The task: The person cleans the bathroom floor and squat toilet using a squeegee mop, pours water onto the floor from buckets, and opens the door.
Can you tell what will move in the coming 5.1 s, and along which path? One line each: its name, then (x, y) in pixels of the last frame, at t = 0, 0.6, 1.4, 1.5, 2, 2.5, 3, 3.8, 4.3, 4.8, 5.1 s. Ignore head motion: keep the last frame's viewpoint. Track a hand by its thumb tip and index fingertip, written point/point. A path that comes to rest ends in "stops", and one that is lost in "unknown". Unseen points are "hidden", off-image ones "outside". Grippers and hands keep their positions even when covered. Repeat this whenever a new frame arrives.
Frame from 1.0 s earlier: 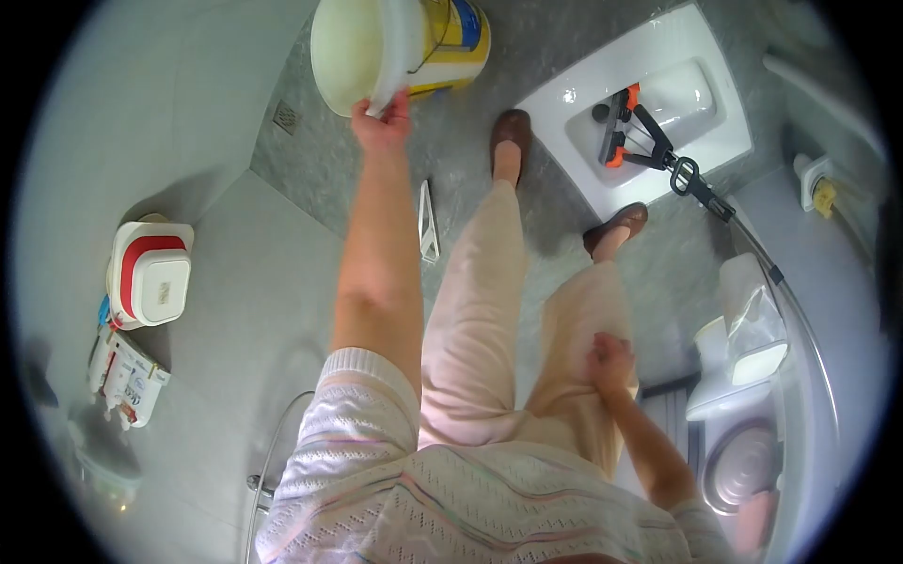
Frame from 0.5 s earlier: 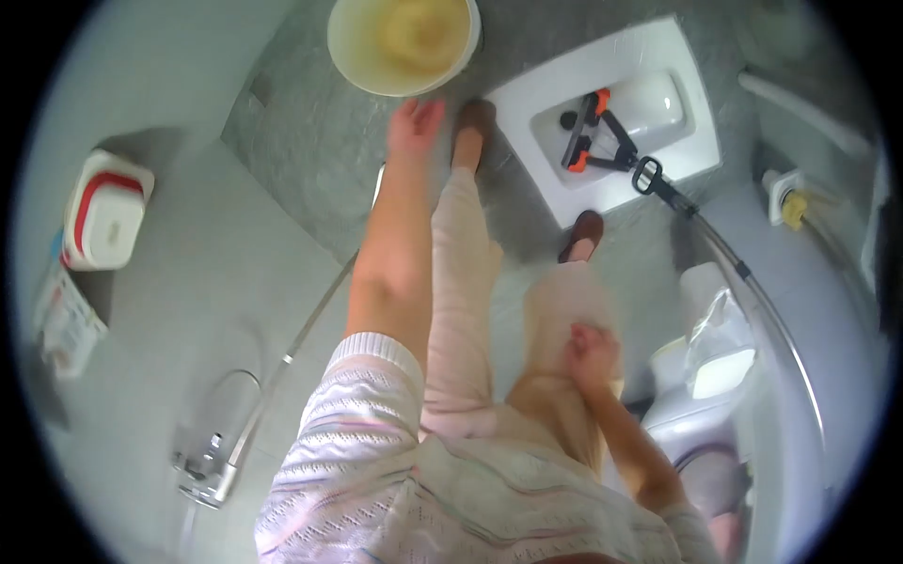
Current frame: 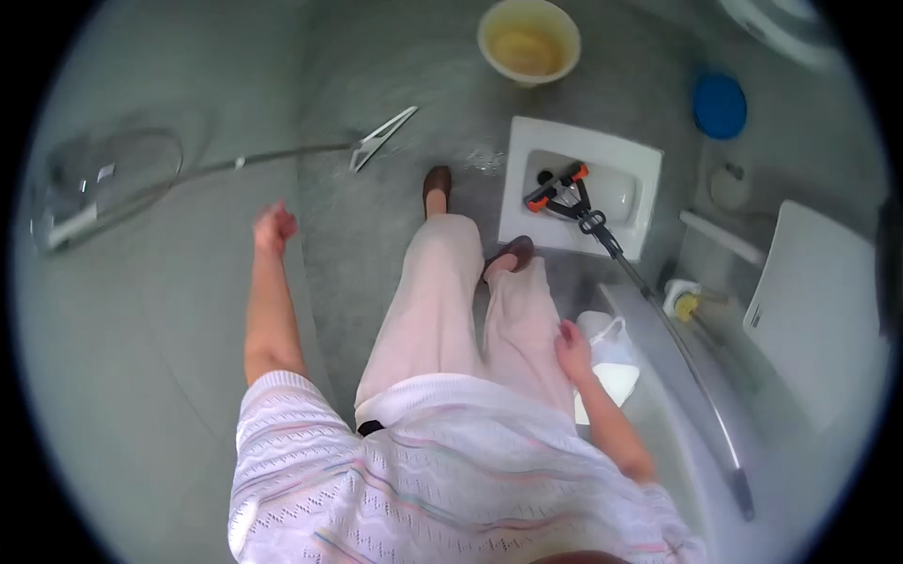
long-handled white floor squeegee: (240, 162) (211, 159) (178, 254) (176, 276) (229, 395) (253, 451) (255, 467) (253, 452) (309, 416) stops
left hand: (283, 205)/(278, 206) (150, 180)/(154, 184) (132, 313)/(140, 318) (143, 348)/(152, 357) (217, 465)/(220, 465) (393, 468)/(399, 470) (452, 502)/(455, 500) (428, 505)/(433, 504) (412, 502)/(414, 500) (371, 450)/(370, 451) (366, 441)/(368, 442)
right hand: (560, 337)/(563, 322) (525, 321)/(527, 306) (312, 77)/(318, 76) (255, 112)/(262, 110) (216, 493)/(210, 490) (236, 521)/(233, 516) (248, 533)/(244, 527) (248, 530)/(246, 524) (306, 460)/(303, 454) (380, 448)/(373, 433) (386, 445)/(380, 429)

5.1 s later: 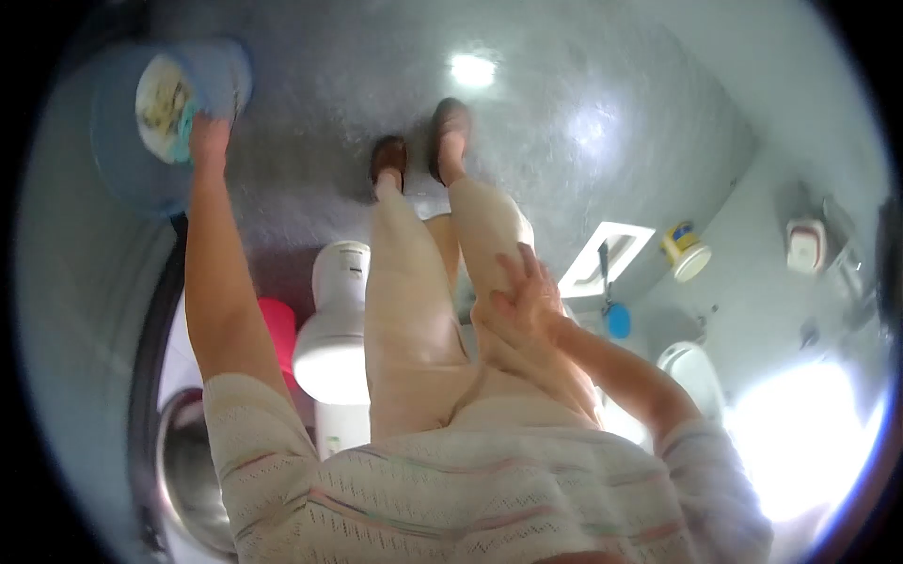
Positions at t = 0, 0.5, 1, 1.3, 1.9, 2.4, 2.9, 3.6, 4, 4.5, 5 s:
translucent blue bucket with cloths: (172, 120) (254, 107) (494, 148) (594, 197) (641, 233) stops
dark-framed frosted glass door: (78, 324) (78, 324) (78, 324) (78, 324) (78, 324) (78, 324) (75, 318) (71, 361) (83, 420) hidden hidden
left hand: (224, 109)/(209, 109) (324, 128)/(310, 115) (515, 182)/(503, 162) (588, 239)/(583, 225) (526, 257)/(524, 240) (181, 509)/(171, 518) (140, 530)/(133, 531) (178, 557)/(170, 561) outside outside unknown
right hand: (500, 298)/(501, 258) (519, 339)/(532, 309) (550, 339)/(557, 319) (551, 343)/(558, 323) (550, 329)/(558, 311) (561, 312)/(559, 299) (582, 310)/(579, 300) (613, 314)/(607, 301) (654, 303)/(646, 284) (663, 293)/(659, 280) (653, 318)/(648, 311)

